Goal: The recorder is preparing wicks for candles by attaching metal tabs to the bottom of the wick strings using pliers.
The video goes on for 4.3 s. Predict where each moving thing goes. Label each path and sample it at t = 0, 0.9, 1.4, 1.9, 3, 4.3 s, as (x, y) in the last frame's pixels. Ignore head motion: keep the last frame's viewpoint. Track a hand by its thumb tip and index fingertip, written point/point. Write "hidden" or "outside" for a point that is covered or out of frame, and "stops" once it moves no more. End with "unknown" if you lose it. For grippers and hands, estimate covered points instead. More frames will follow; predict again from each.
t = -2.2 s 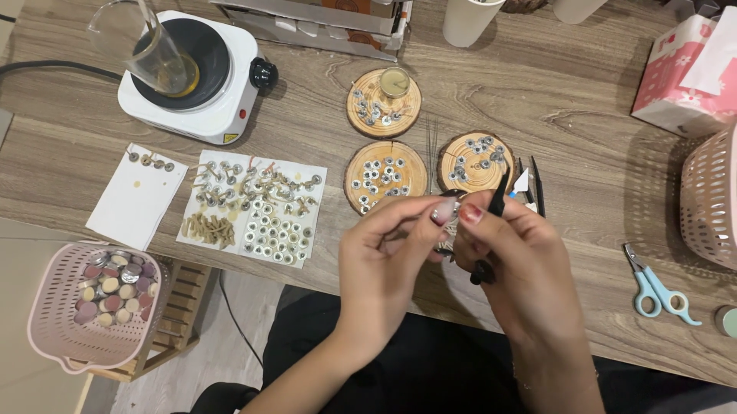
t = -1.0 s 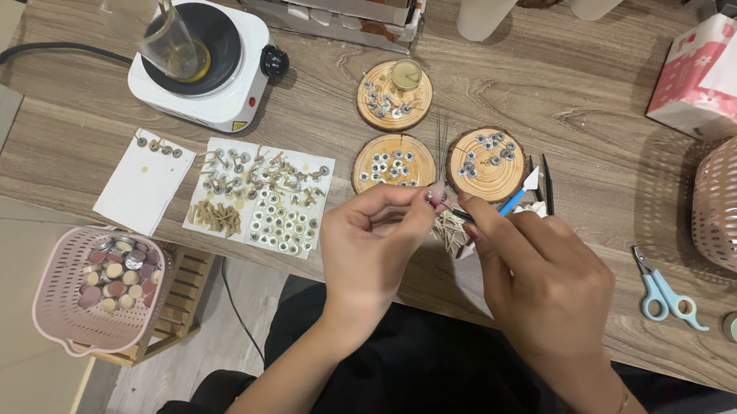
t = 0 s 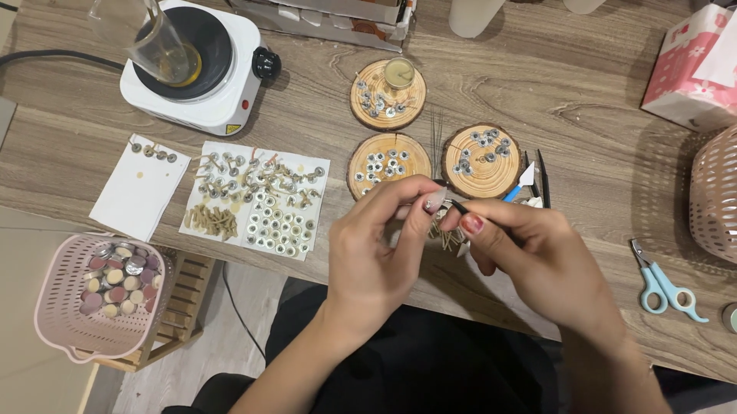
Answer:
black tweezers: (459, 208) (484, 197) (652, 211) (676, 204) (636, 230) (582, 273)
round metal wick tab: (446, 204) hidden hidden hidden hidden (497, 182)
left hand: (433, 204)/(433, 183) (459, 165)/(470, 156) (508, 177)/(513, 163) (503, 178)/(507, 160) (623, 278)/(624, 102) (509, 323)/(524, 272)
right hand: (470, 226)/(449, 222) (490, 217)/(492, 189) (646, 213)/(637, 183) (660, 211)/(666, 174) (639, 248)/(621, 199) (559, 272)/(568, 285)

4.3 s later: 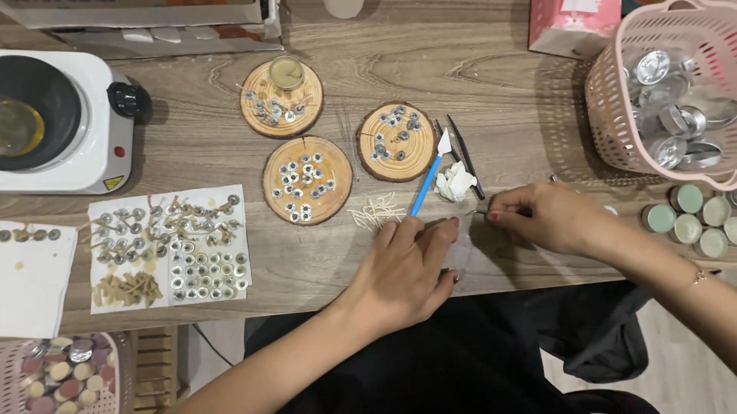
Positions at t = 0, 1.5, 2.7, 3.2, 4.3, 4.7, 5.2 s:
black tweezers: (504, 213) (505, 218) (479, 230) (502, 77) (476, 64) (480, 64) (459, 91)
left hand: (452, 279)/(450, 228) (490, 213)/(445, 133) (458, 286)/(394, 178) (422, 156)/(410, 68) (449, 113)/(470, 46) (452, 104)/(471, 18) (400, 172)/(430, 92)
right hand: (486, 218)/(497, 228) (514, 204)/(497, 235) (485, 236)/(478, 204) (492, 78)/(485, 85) (471, 79)/(464, 69) (473, 76)/(474, 78) (439, 111)/(440, 109)

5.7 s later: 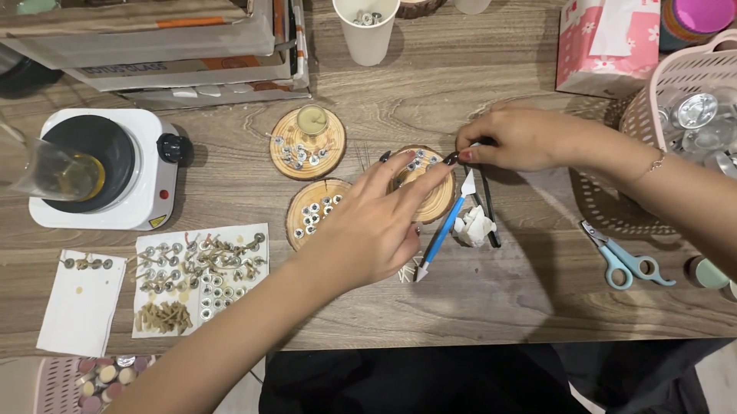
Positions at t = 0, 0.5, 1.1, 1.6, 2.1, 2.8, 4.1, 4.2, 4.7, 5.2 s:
black tweezers: (481, 143) (473, 151) (473, 147) (481, 171) (501, 223) (456, 285) (465, 285) (466, 280) (529, 183) (520, 201)
left hand: (412, 232)/(441, 162) (426, 222)/(452, 154) (441, 231)/(460, 153) (429, 216)/(420, 129) (493, 293)/(412, 161) (422, 338)/(328, 207) (431, 323)/(332, 223) (420, 314)/(325, 225) (281, 244)/(263, 214) (297, 249)/(278, 191)
right hand: (462, 160)/(465, 155) (464, 163)/(454, 155) (467, 162)/(457, 156) (490, 117)/(483, 120) (497, 228)/(485, 202) (449, 283)/(440, 255) (465, 286)/(450, 262) (467, 278)/(450, 253) (529, 189)/(530, 163) (518, 200)/(526, 174)

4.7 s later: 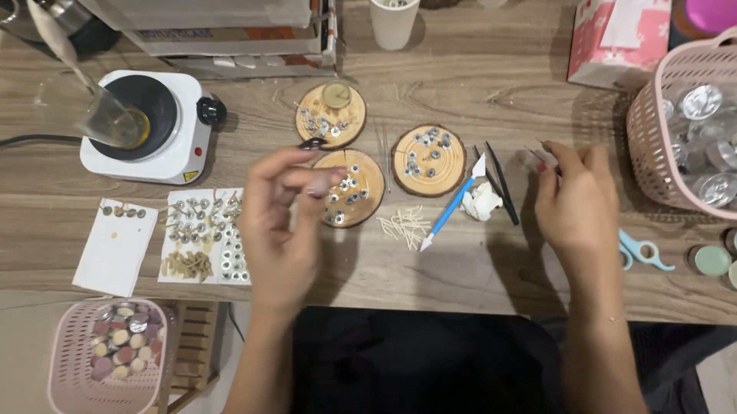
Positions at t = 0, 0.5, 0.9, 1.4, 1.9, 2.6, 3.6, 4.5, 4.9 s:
black tweezers: (548, 163) (538, 182) stops
round metal wick tab: (431, 173) (431, 173) (431, 173) (431, 173) (425, 188) (417, 210) (410, 231) hidden hidden
left hand: (320, 183)/(306, 155) (329, 197)/(318, 142) (340, 195)/(347, 186) (419, 193)/(424, 164) (432, 182)/(432, 151) (397, 212)/(389, 185) (390, 231)/(386, 196) (394, 256)/(395, 228) (307, 235)/(293, 205)
right hand: (547, 169)/(550, 144) (536, 181)/(545, 155) (520, 196)/(527, 183) (452, 229)/(452, 210) (489, 224)/(485, 210) (424, 222)/(424, 206) (411, 230)/(420, 230) (413, 263)/(419, 250) (462, 199)/(464, 200)

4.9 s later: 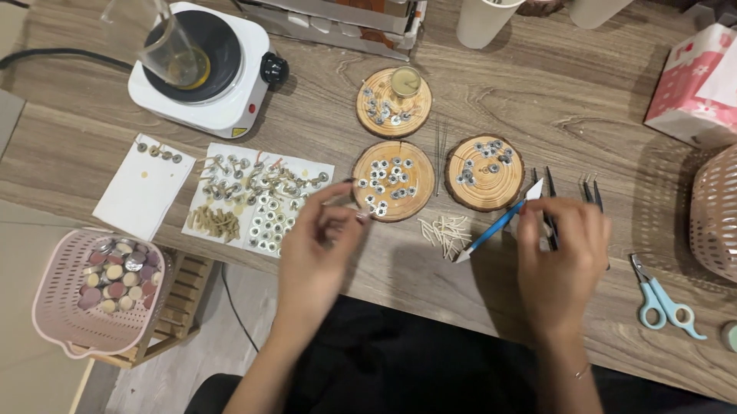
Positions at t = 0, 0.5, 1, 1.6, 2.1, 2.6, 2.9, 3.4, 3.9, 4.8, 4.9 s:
crumpled white tissue: (538, 220) (538, 220) (538, 220) (660, 216) (544, 240) stops
round metal wick tab: hidden hidden hidden hidden hidden (413, 184) (413, 184) (413, 184) (413, 184) (380, 184) (384, 186)
left hand: (363, 222)/(351, 187) (311, 211)/(343, 228) (465, 230)/(433, 176) (437, 214)/(378, 162) (417, 218)/(398, 187) (418, 231)/(429, 217) (358, 215)/(367, 197) (332, 198)/(340, 192) (324, 198)/(326, 189) (354, 192)/(378, 182) (358, 193)/(382, 183)
right hand: (530, 214)/(534, 215) (721, 223)/(712, 221) (634, 247)/(632, 246) (703, 258)/(701, 259) (572, 237)/(576, 231) (429, 233)/(434, 223) (511, 207)/(518, 202) (475, 197)/(480, 191) (434, 205)/(425, 190) (425, 208)/(421, 191) (422, 211)/(419, 195)

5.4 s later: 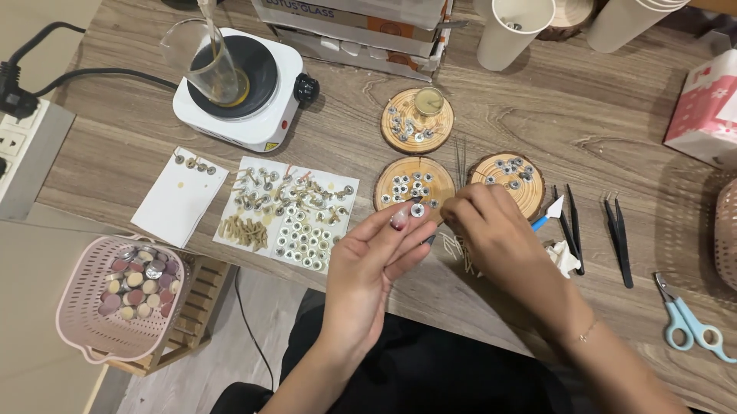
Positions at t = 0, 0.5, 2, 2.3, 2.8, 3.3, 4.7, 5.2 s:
round metal wick tab: (417, 210) (427, 211) (451, 225) (453, 229) hidden hidden (516, 250) (501, 243)
left hand: (397, 217)/(413, 205) (410, 222)/(424, 207) (433, 231)/(443, 230) (435, 235)/(450, 231) (459, 255)/(465, 241) (497, 284)/(499, 257) (516, 271)/(511, 243) (501, 268)/(499, 218)
right hand: (449, 225)/(448, 209) (457, 243)/(461, 212) (465, 244)/(485, 215) (465, 246)/(486, 217) (479, 262)/(493, 223) (507, 274)/(526, 236) (518, 257)/(518, 251) (505, 254)/(506, 239)

